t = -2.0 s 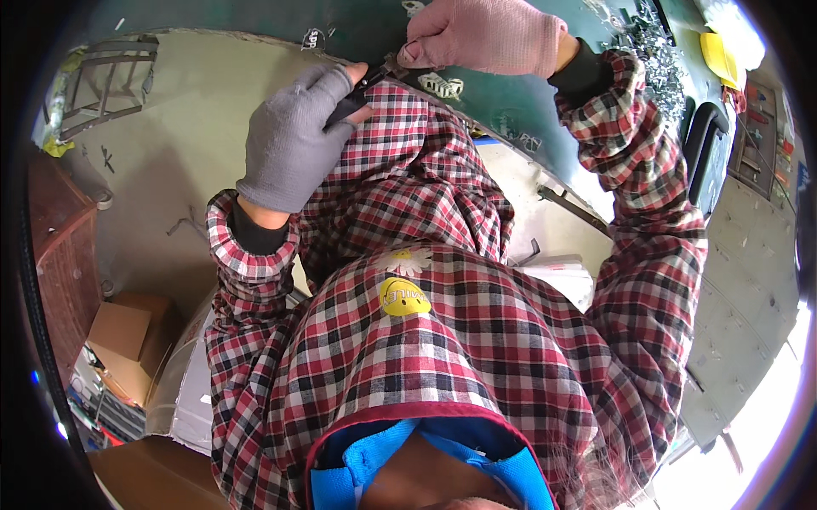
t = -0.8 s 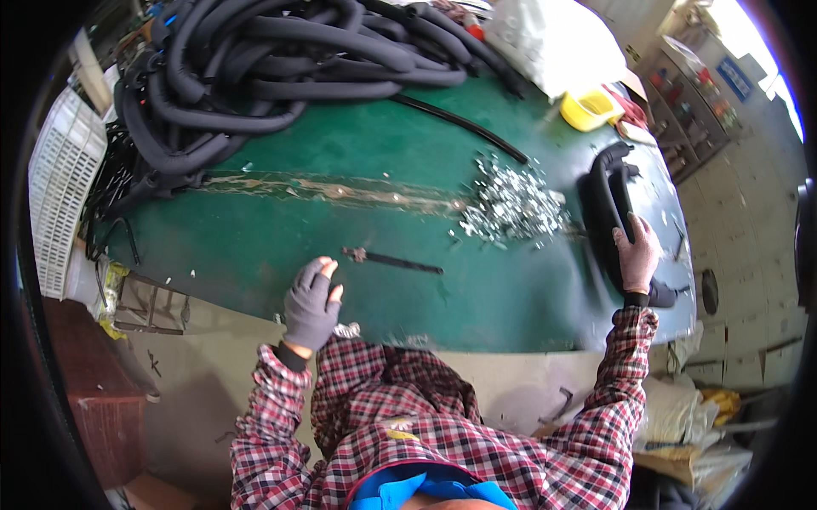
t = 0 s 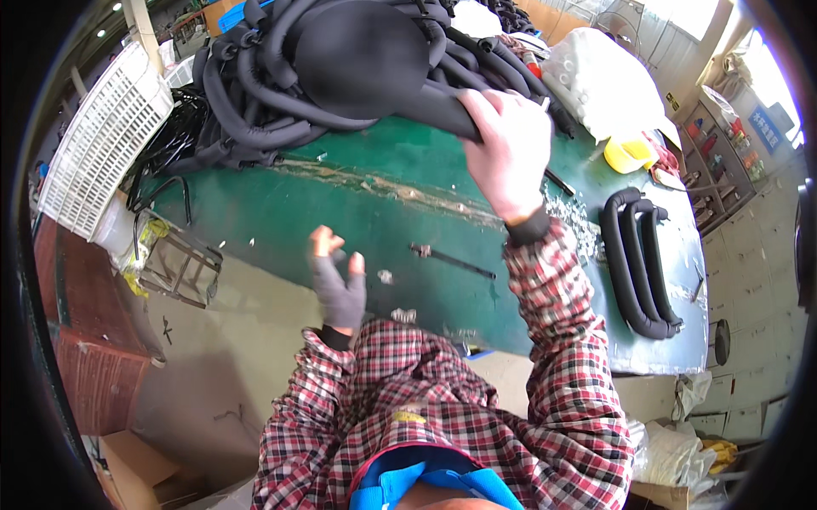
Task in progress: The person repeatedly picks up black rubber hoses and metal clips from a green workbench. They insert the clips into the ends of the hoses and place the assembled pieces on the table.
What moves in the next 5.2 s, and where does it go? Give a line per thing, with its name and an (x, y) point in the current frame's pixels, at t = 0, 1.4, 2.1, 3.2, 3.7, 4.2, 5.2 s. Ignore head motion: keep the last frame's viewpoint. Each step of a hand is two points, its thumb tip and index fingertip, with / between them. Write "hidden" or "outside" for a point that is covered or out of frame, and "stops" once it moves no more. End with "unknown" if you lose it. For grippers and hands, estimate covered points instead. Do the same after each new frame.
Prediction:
black foam-covered curved hose: (437, 106) (357, 344) (347, 326) (357, 344) stops
small metal spring clip: hidden hidden (389, 331) (380, 346) (382, 343) (385, 340) (395, 333)
left hand: (355, 257)/(327, 229) (372, 364)/(355, 320) (367, 341)/(360, 320) (380, 357)/(359, 326) (377, 358)/(361, 328) (381, 353)/(362, 323) (377, 344)/(360, 316)
right hand: (468, 131)/(468, 105) (498, 262)/(503, 246) (402, 331)/(402, 328) (388, 339)/(371, 341) (383, 341)/(361, 340) (395, 328)/(375, 328) (407, 322)/(387, 318)

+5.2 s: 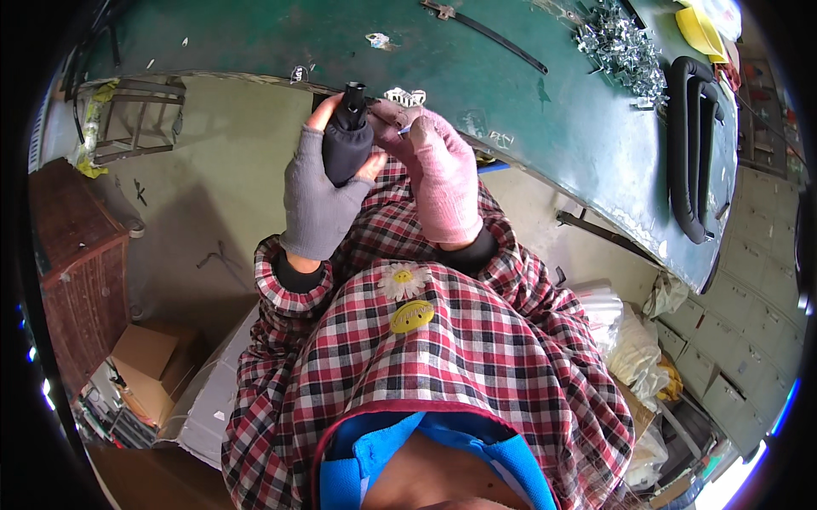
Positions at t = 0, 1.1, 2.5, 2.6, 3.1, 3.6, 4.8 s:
black foam-covered curved hose: (346, 147) (368, 153) (343, 146) (343, 148) (365, 184) (365, 177) (341, 187)
flat black metal insertion tool: (488, 33) (488, 33) (419, 93) (412, 93) (422, 128) (411, 123) (512, 37)
small metal spring clip: (402, 129) (377, 121) (381, 102) (382, 104) hidden hidden hidden
left hand: (372, 147)/(347, 104) (373, 158)/(357, 108) (361, 156)/(351, 114) (361, 160)/(353, 114) (367, 196)/(370, 140) (370, 186)/(370, 133) (178, 184)/(175, 167)
right hand: (424, 113)/(390, 107) (393, 81)/(365, 95) (436, 90)/(435, 87) (428, 89)/(431, 87) (445, 116)/(455, 110) (423, 119)/(452, 109) (353, 174)/(347, 140)

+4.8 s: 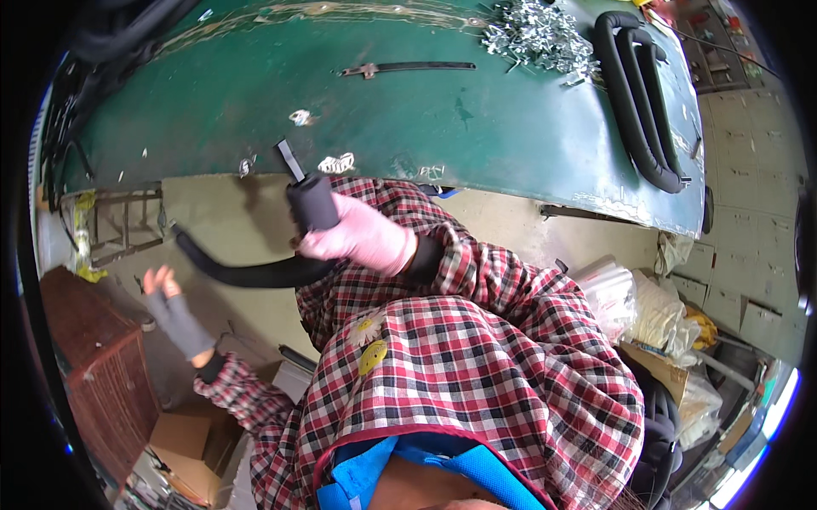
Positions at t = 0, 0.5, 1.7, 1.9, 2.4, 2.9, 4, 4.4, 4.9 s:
black foam-covered curved hose: (296, 265) (281, 249) (274, 252) (281, 252) (277, 243) (304, 243) (304, 229) (288, 209) (290, 212)
flat black metal insertion tool: (408, 66) (408, 66) (408, 66) (408, 66) (408, 66) (408, 66) (408, 66) (391, 105) (405, 138)
small metal spring clip: hidden (523, 91) (310, 240) (315, 239) (308, 209) (300, 169) (312, 170) (300, 163) (308, 164)
left hand: (168, 290)/(161, 274) (308, 249)/(288, 225) (304, 251)/(283, 232) (309, 252)/(293, 236) (303, 237)/(284, 221) (329, 235)/(303, 210) (329, 218)/(304, 182) (310, 208)/(291, 168) (311, 208)/(298, 167)
right hand: (301, 252)/(291, 221) (520, 96)/(527, 86) (311, 243)/(312, 241) (309, 236)/(308, 238) (303, 223)/(294, 229) (297, 166)/(290, 168) (328, 135)/(316, 129) (410, 105)/(403, 99) (422, 140)/(418, 131)

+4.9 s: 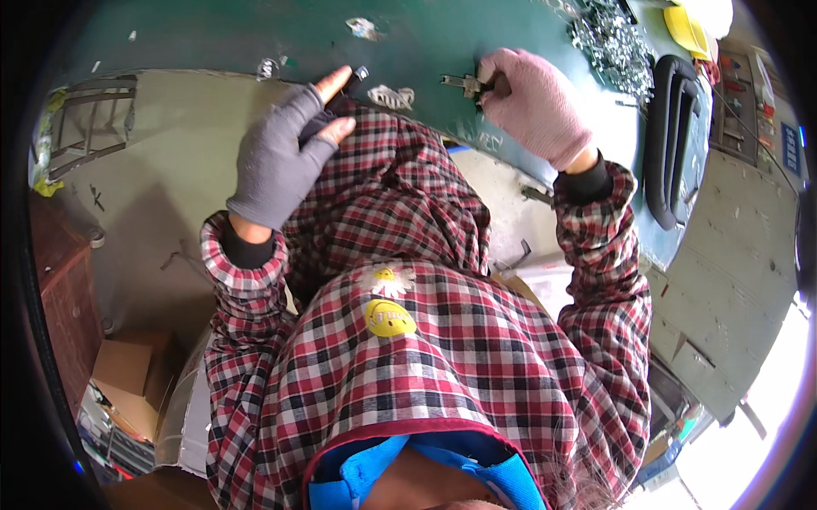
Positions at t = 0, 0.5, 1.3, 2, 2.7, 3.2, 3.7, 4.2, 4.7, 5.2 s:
black foam-covered curved hose: (319, 122) (330, 103) (335, 140) (332, 150) (214, 268) (561, 134) (662, 180) hidden hidden hidden
flat black metal insertion tool: (475, 85) (515, 74) (408, 85) (384, 110) outside stops
small metal spring clip: (361, 73) (378, 63) (387, 94) hidden hidden hidden hidden hidden hidden hidden
blue plastic crate: (467, 139) (467, 139) (467, 139) (467, 139) (467, 139) (467, 139) (467, 139) (470, 146) (511, 153) (599, 203)
left hand: (348, 124)/(347, 73) (356, 103)/(364, 57) (354, 141)/(370, 86) (352, 148)/(370, 93) (113, 313)/(92, 253) unknown
right hand: (488, 94)/(486, 84) (512, 72)/(507, 60) (424, 89)/(436, 79) (397, 94)/(423, 92) (395, 79)/(423, 52) (559, 161)/(588, 154) (676, 173)/(696, 176) (414, 130)/(420, 119) (426, 166)/(424, 167) (411, 123)/(409, 116)

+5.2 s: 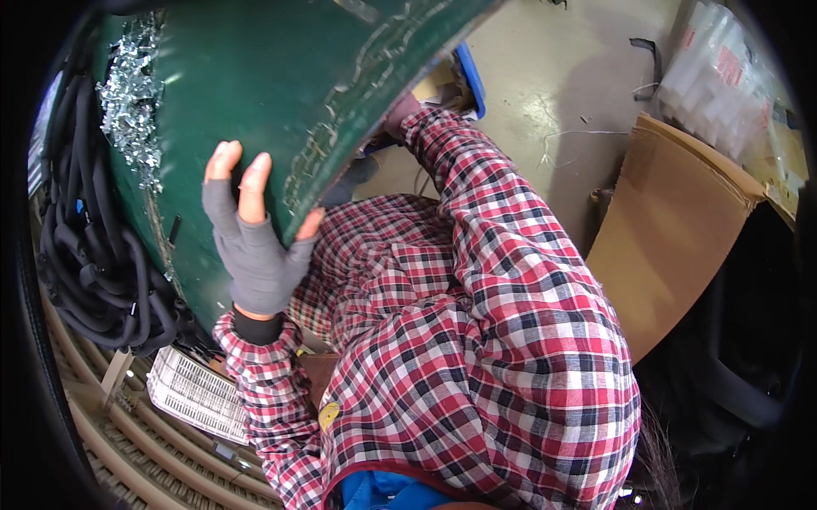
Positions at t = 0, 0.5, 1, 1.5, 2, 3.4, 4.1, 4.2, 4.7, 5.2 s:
left hand: (318, 199)/(263, 144) (332, 209)/(276, 157) (295, 205)/(258, 174) (370, 252)/(383, 239) (364, 207)/(347, 175) (283, 253)/(236, 237) (295, 253)/(249, 236) (296, 255)/(254, 239) (286, 258)/(248, 245) (284, 245)/(248, 231)
right hand: (383, 117)/(379, 113) (375, 132)/(373, 127) (353, 111)/(361, 100) (374, 162)/(383, 153) (360, 114)/(370, 108) (386, 91)/(390, 98) (378, 107)/(375, 103) (380, 108)/(379, 106) (396, 75)/(394, 71) (394, 96)/(401, 98)

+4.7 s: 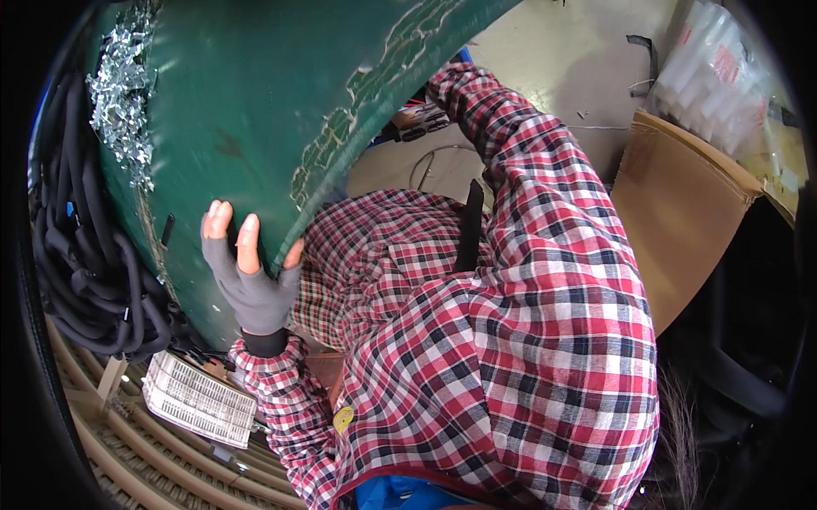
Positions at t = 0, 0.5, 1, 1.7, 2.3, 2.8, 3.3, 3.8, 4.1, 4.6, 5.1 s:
white sheet of labels: hidden hidden hidden (436, 83) (391, 133) (390, 134) (416, 111) (418, 111) (419, 110) (420, 109) hidden
left hand: (294, 235)/(250, 212) (292, 223)/(251, 198) (319, 237)/(281, 208) (296, 234)/(260, 219) (363, 158)/(369, 149) (371, 154)/(373, 145) (378, 145)/(390, 144) (385, 141)/(386, 134) (376, 135)/(379, 129) (378, 140)/(378, 132) (387, 140)/(378, 128)
right hand: (403, 65)/(401, 62) (403, 85)/(410, 87) (389, 120)/(404, 121) (417, 95)/(421, 105) (427, 128)/(428, 134) (388, 158)/(386, 141) (394, 146)/(394, 136) (400, 122)/(399, 125) (404, 121)/(405, 114) (388, 152)/(390, 134) (389, 151)/(393, 142)

